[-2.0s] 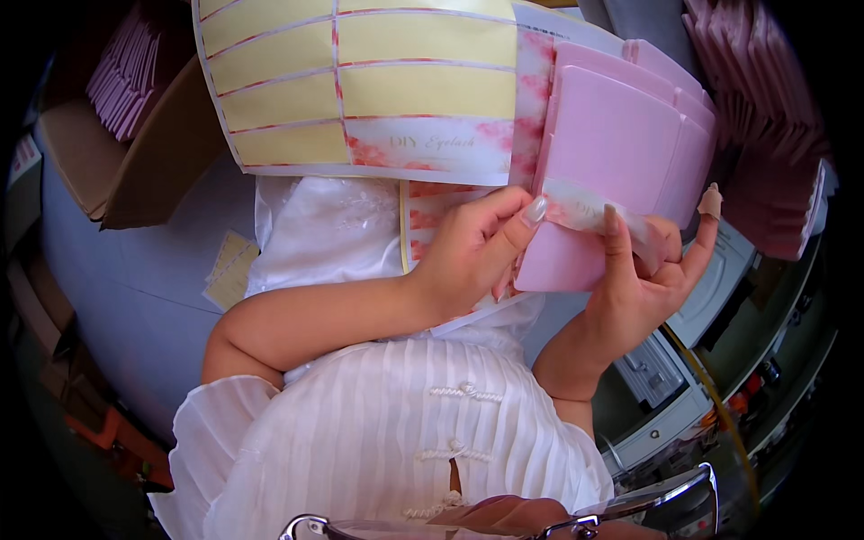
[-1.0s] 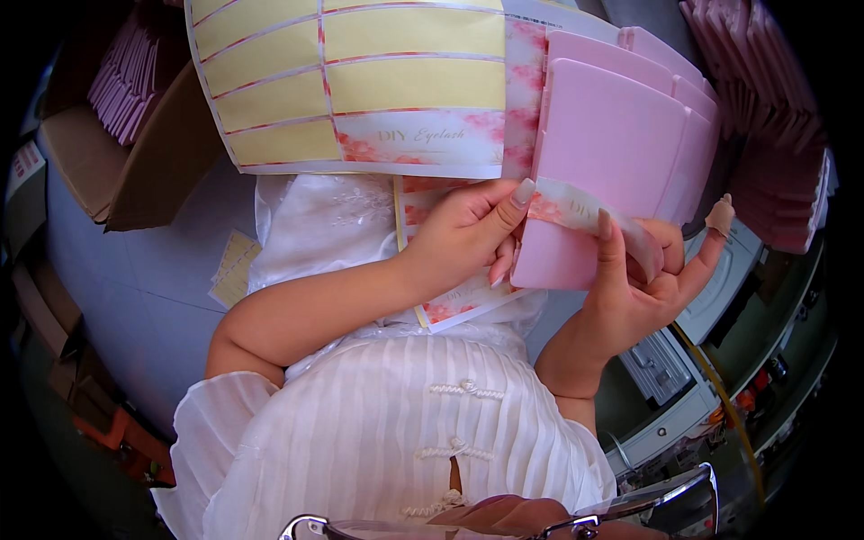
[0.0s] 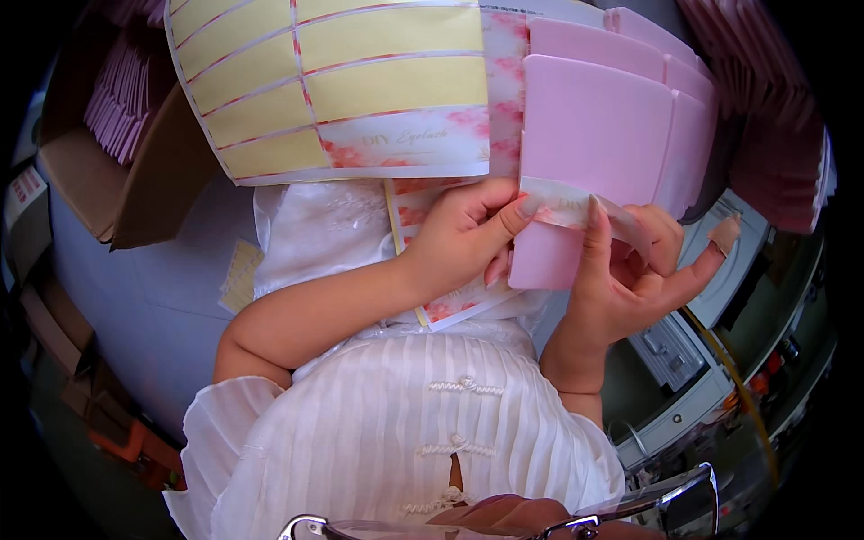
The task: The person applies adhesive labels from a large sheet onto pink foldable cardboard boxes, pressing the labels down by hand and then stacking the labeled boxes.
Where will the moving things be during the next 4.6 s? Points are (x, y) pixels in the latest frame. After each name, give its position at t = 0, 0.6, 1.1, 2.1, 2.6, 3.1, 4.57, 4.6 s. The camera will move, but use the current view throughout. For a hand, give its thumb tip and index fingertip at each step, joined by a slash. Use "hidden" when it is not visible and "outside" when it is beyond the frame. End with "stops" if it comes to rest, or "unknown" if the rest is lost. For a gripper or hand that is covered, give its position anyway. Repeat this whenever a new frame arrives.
pink foldable box: (610, 162) (617, 168) (625, 179) (618, 168) (630, 175) (637, 178) (626, 172) (625, 173)
floral adhesive label: (583, 208) (581, 203) (587, 203) (566, 189) (586, 190) (608, 207) stops
left hand: (534, 202)/(537, 225) (539, 235)/(526, 225) (529, 248)/(532, 224) (518, 224)/(523, 199) (532, 243)/(541, 190) (538, 264)/(557, 224) (543, 265)/(559, 214) (543, 264)/(559, 213)
right hand: (597, 212)/(719, 213) (559, 214)/(719, 256) (544, 211)/(694, 237) (618, 180)/(691, 183) (618, 190)/(712, 201) (556, 229)/(682, 168) (570, 222)/(681, 160) (570, 221)/(681, 161)

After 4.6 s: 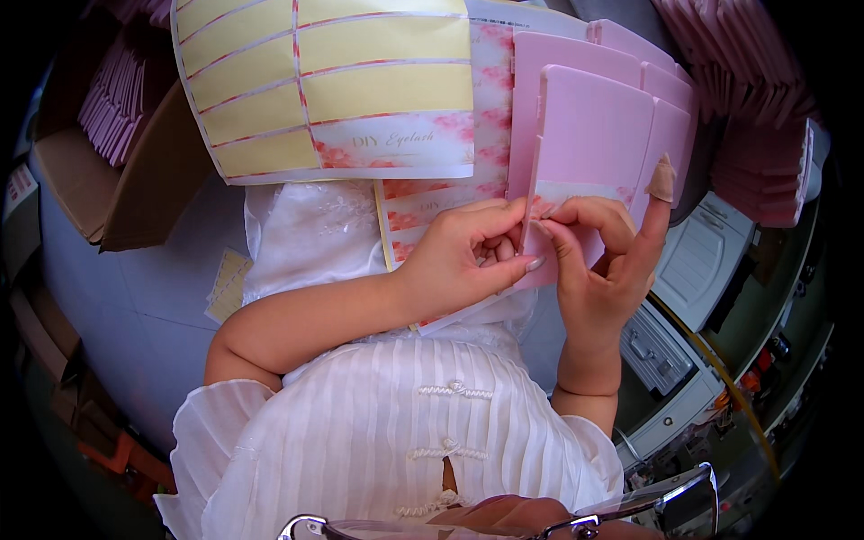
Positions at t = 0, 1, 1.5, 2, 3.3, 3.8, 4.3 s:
pink foldable box: (603, 169) (594, 175) (593, 177) (595, 169) (591, 148) stops
large label sheet: (319, 78) (319, 78) (319, 78) (319, 78) (322, 7) (321, 19) (325, 35)
floral adhesive label: (583, 201) (571, 207) (569, 202) (568, 198) (551, 162) stops
floral adhesive label: (391, 142) (391, 142) (391, 142) (391, 142) (410, 125) (426, 128) (439, 144)
left hand: (527, 264)/(542, 214) (526, 216)/(524, 234) (517, 211)/(521, 221) (520, 229)/(525, 206) (290, 157)/(336, 145) (316, 173)/(346, 141) (362, 182)/(363, 142)
right hand: (553, 221)/(658, 158) (575, 234)/(654, 169) (576, 210)/(636, 168) (581, 197)/(633, 160) (419, 151)/(451, 70) (384, 170)/(477, 74) (398, 185)/(537, 82)

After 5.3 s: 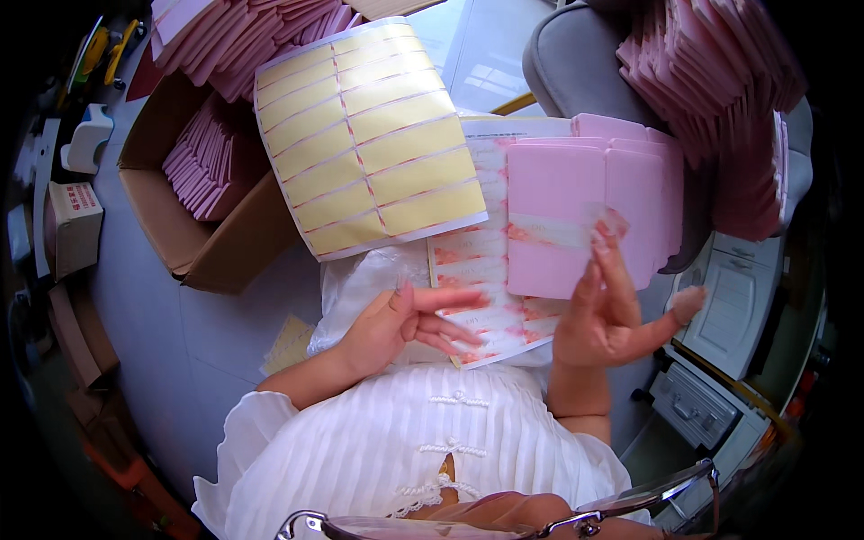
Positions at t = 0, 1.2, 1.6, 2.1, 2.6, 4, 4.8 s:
floral adhesive label: (605, 227) (630, 249) (624, 245) (625, 244) (625, 243) (619, 236) (619, 235)
left hand: (399, 270)/(475, 294) (565, 307)/(572, 247) unknown
right hand: (580, 267)/(644, 245) (623, 247)/(684, 239) (618, 244)/(679, 239) (619, 241)/(681, 237) (616, 240)/(682, 238) (633, 228)/(698, 237) (686, 258)/(710, 252)

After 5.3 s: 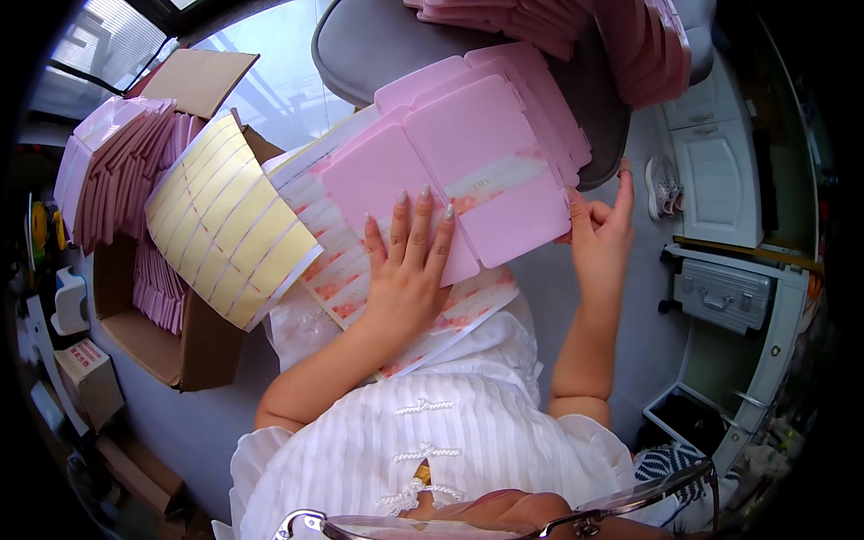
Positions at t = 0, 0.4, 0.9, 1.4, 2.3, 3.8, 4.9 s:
pink foldable box: (443, 189) (441, 188) (472, 161) (724, 28) (724, 32) (643, 17) (636, 23)
large label sheet: (227, 223) (227, 223) (227, 223) (227, 223) (227, 223) (228, 220) (197, 235)
floral adhesive label: (497, 180) (500, 187) (542, 186) (732, 25) hidden hidden hidden
left hand: (443, 282)/(446, 213) (446, 279)/(451, 213) (453, 274)/(425, 234) (402, 295)/(363, 260) (382, 299)/(371, 276) (206, 307)/(189, 305) (167, 380)/(186, 277)
right hand: (571, 193)/(615, 167) (553, 222)/(606, 163) (614, 217)/(639, 160) (738, 136)/(734, 124) (709, 126)/(703, 112) (725, 71)/(722, 61) (221, 331)/(112, 279)

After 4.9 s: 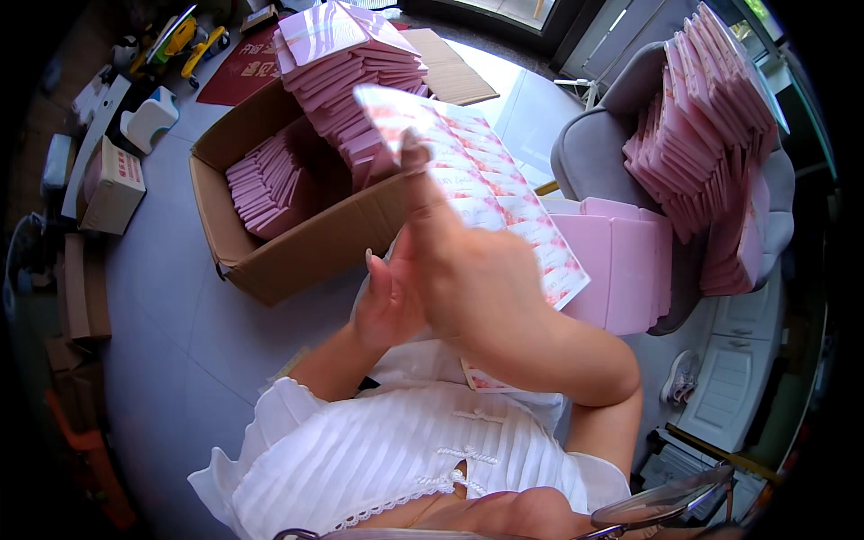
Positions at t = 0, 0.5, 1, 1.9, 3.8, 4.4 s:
large label sheet: (479, 189) (490, 223) (491, 211) (479, 210) (455, 207) (455, 207)
floral adhesive label: hidden (445, 301) (460, 293) (477, 289) (554, 337) (563, 289)
left hand: (360, 257)/(440, 204) (428, 246)/(429, 223) (432, 311)/(434, 305) (440, 323)/(449, 310) (506, 346)/(525, 316) (526, 310)/(530, 273)
right hand: (449, 261)/(430, 149) (479, 311)/(480, 267) (498, 284)/(509, 240) (458, 314)/(507, 251) (559, 329)/(629, 297) (560, 290)/(632, 270)

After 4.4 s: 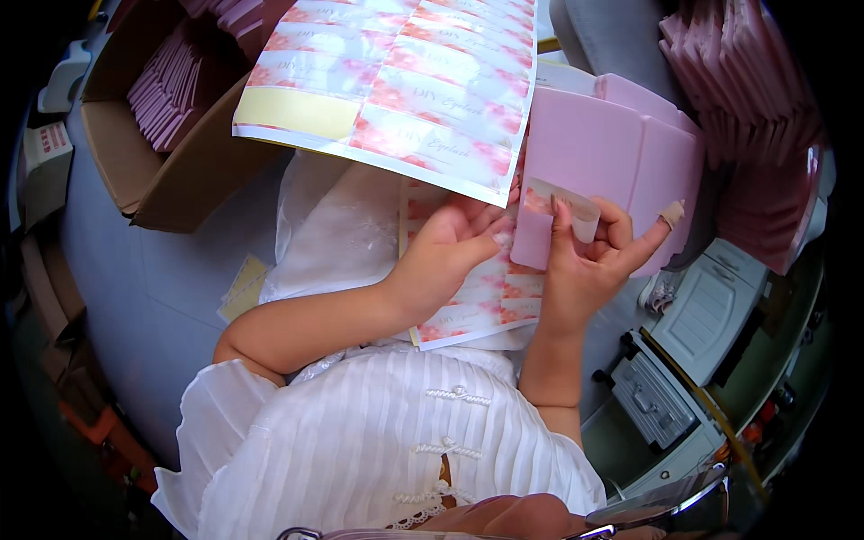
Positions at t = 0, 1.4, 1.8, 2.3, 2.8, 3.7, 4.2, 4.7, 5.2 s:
large label sheet: (391, 70) (391, 70) (391, 70) (391, 70) (391, 70) (407, 49) (422, 66) (421, 77) (426, 90)
floral adhesive label: (563, 205) (561, 193) (566, 193) (583, 198) (584, 216) stops
left hand: (505, 241)/(513, 175) (498, 264)/(528, 204) (503, 269)/(526, 209) (525, 274)/(539, 200) (591, 272)/(617, 203) (323, 134)/(363, 139) (403, 182)/(417, 158) (423, 207)/(443, 189) (446, 220)/(460, 201)
right hand: (560, 209)/(667, 205) (551, 201)/(658, 191) (568, 193)/(670, 181) (611, 196)/(698, 192) (650, 211)/(695, 203) (449, 214)/(525, 140) (442, 201)/(510, 134) (453, 220)/(548, 159) (475, 226)/(579, 161)

